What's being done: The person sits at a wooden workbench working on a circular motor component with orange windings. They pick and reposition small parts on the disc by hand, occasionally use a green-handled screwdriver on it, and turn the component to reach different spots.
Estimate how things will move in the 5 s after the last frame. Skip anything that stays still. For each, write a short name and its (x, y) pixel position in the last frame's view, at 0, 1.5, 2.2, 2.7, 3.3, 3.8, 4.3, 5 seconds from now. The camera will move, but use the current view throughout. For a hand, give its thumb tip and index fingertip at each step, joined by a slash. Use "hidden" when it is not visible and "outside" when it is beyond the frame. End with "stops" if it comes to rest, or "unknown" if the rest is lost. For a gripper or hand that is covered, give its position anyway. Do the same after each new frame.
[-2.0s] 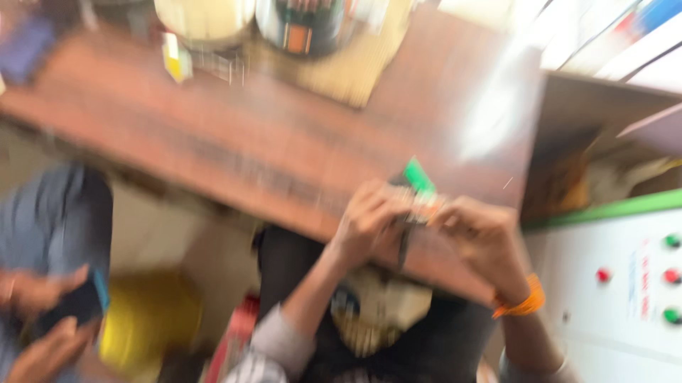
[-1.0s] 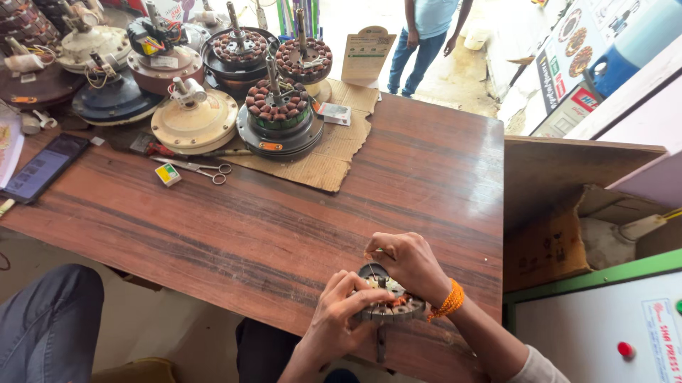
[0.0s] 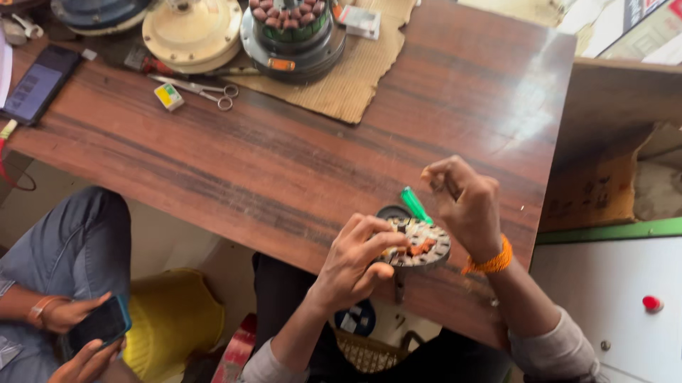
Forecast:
slotted metal motor stator with copper windings and shaft: (411, 246) (405, 258) (410, 259) (407, 254) (402, 239) (406, 254) (413, 252) (413, 252)
left hand: (394, 273)/(405, 240) (395, 300)/(403, 261) (407, 281)/(403, 260) (393, 275)/(393, 259) (386, 254)/(383, 237) (395, 294)/(385, 266) outside (212, 361)/outside
right hand: (427, 177)/(431, 175) (423, 308)/(426, 307) (465, 330)/(458, 326) outside/(578, 329) (421, 269)/(422, 263) (431, 279)/(429, 275) (447, 269)/(444, 269) (440, 278)/(437, 275)

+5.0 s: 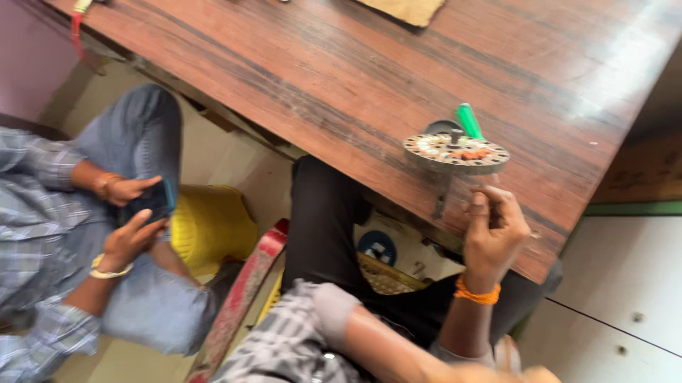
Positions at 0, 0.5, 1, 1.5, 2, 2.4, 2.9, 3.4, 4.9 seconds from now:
left hand: (248, 216)/(269, 249) (396, 191)/(395, 169) (427, 170)/(435, 148) (437, 169)/(445, 149) (442, 170)/(450, 145) (438, 169)/(453, 143) (439, 168)/(448, 142) (437, 166)/(446, 150) (459, 130)/(451, 92)
right hand: (479, 193)/(476, 192) (448, 180)/(459, 178) (433, 183)/(447, 171) (444, 185)/(442, 176) (445, 193)/(439, 179) (437, 194)/(438, 176) (444, 190)/(441, 185) (479, 211)/(479, 213) (463, 90)/(472, 88)

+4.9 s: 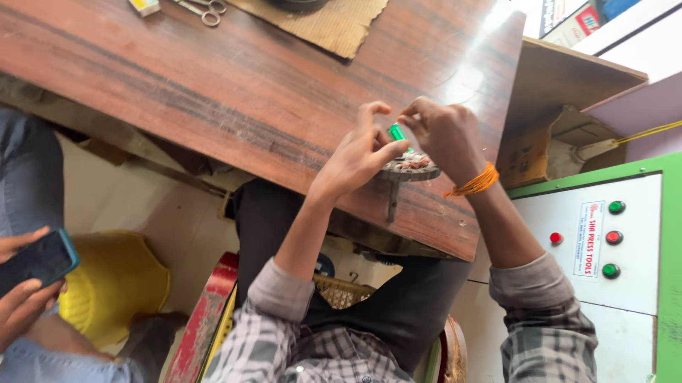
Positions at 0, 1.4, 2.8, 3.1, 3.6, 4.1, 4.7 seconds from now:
slotted metal motor stator with copper windings and shaft: (405, 165) (416, 170) (409, 172) (408, 168) (394, 174) (403, 169) (407, 169)
left hand: (406, 148)/(391, 117) (412, 181)/(413, 152) (404, 182)/(412, 159) (402, 154)/(406, 134) (401, 163)/(400, 162) (398, 169)/(402, 162) (410, 178)/(410, 155)
right hand: (403, 116)/(409, 114) (438, 206)/(436, 206) (428, 147)/(433, 149) (424, 136)/(426, 137) (409, 152)/(418, 152) (408, 187)/(411, 182) (410, 215)/(410, 214)

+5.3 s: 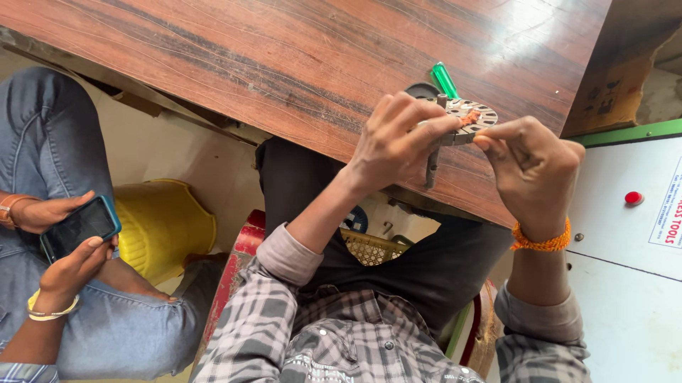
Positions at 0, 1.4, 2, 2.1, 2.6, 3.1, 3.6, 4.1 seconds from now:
left hand: (445, 144)/(455, 120) (450, 120)/(454, 115) (448, 149)/(464, 110) (444, 140)/(461, 105) (442, 142)/(461, 116) (441, 143)/(448, 115) (443, 140)/(451, 119) (444, 141)/(452, 120)
right hand: (479, 136)/(489, 136) (446, 133)/(458, 127) (452, 163)/(457, 167) (467, 163)/(465, 160) (476, 142)/(489, 142) (481, 127)/(491, 129) (477, 107)/(486, 105) (479, 104)/(492, 105)

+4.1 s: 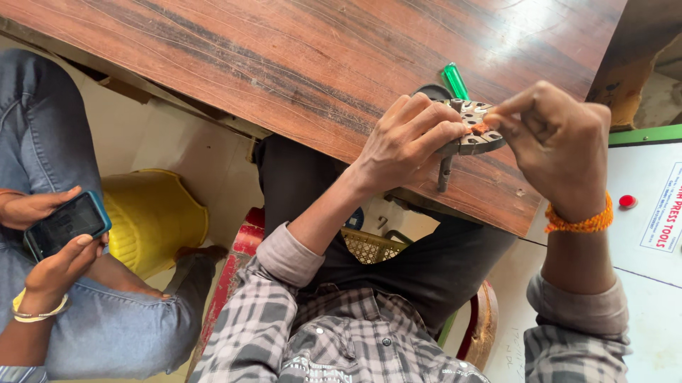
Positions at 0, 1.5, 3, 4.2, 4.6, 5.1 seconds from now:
slotted metal motor stator with copper windings and shaft: (464, 129) (462, 127) (433, 114) (441, 112) stops
left hand: (454, 147)/(465, 127) (454, 128)/(456, 132) (416, 132)/(441, 115) (421, 128)/(454, 103) (426, 124)/(456, 101) (432, 125)/(451, 101)
right hand: (494, 112)/(508, 114) (454, 185)/(457, 188) (415, 206)/(421, 202) (421, 191)/(424, 186) (422, 195)/(427, 181) (419, 188)/(429, 180)

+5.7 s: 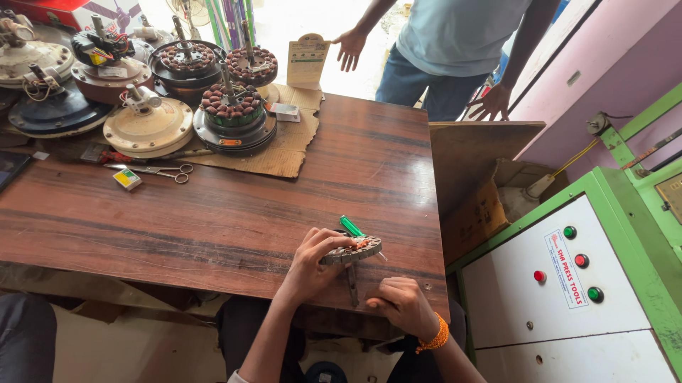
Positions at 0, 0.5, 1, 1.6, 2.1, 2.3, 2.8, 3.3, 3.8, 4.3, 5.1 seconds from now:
slotted metal motor stator with copper windings and shaft: (348, 251) (348, 251) (352, 251) (357, 254) (354, 253) (353, 252) (352, 253) (355, 257) (345, 254) (347, 243) (329, 244)
left hand: (351, 262)/(352, 241) (351, 262)/(352, 241) (350, 261)/(354, 240) (354, 263)/(359, 240) (350, 267)/(353, 242) (350, 266)/(353, 242) (344, 273)/(351, 247) (340, 276)/(351, 247) (330, 267)/(344, 245) (340, 267)/(350, 238) (307, 250)/(305, 224)
right hand: (365, 303)/(377, 300) (365, 300)/(374, 298) (369, 304)/(378, 299) (405, 269)/(402, 275) (393, 268)/(391, 273) (395, 269)/(392, 275) (395, 275)/(392, 281) (395, 277)/(394, 281) (391, 275)/(388, 279) (407, 269)/(402, 280) (400, 272)/(401, 281)

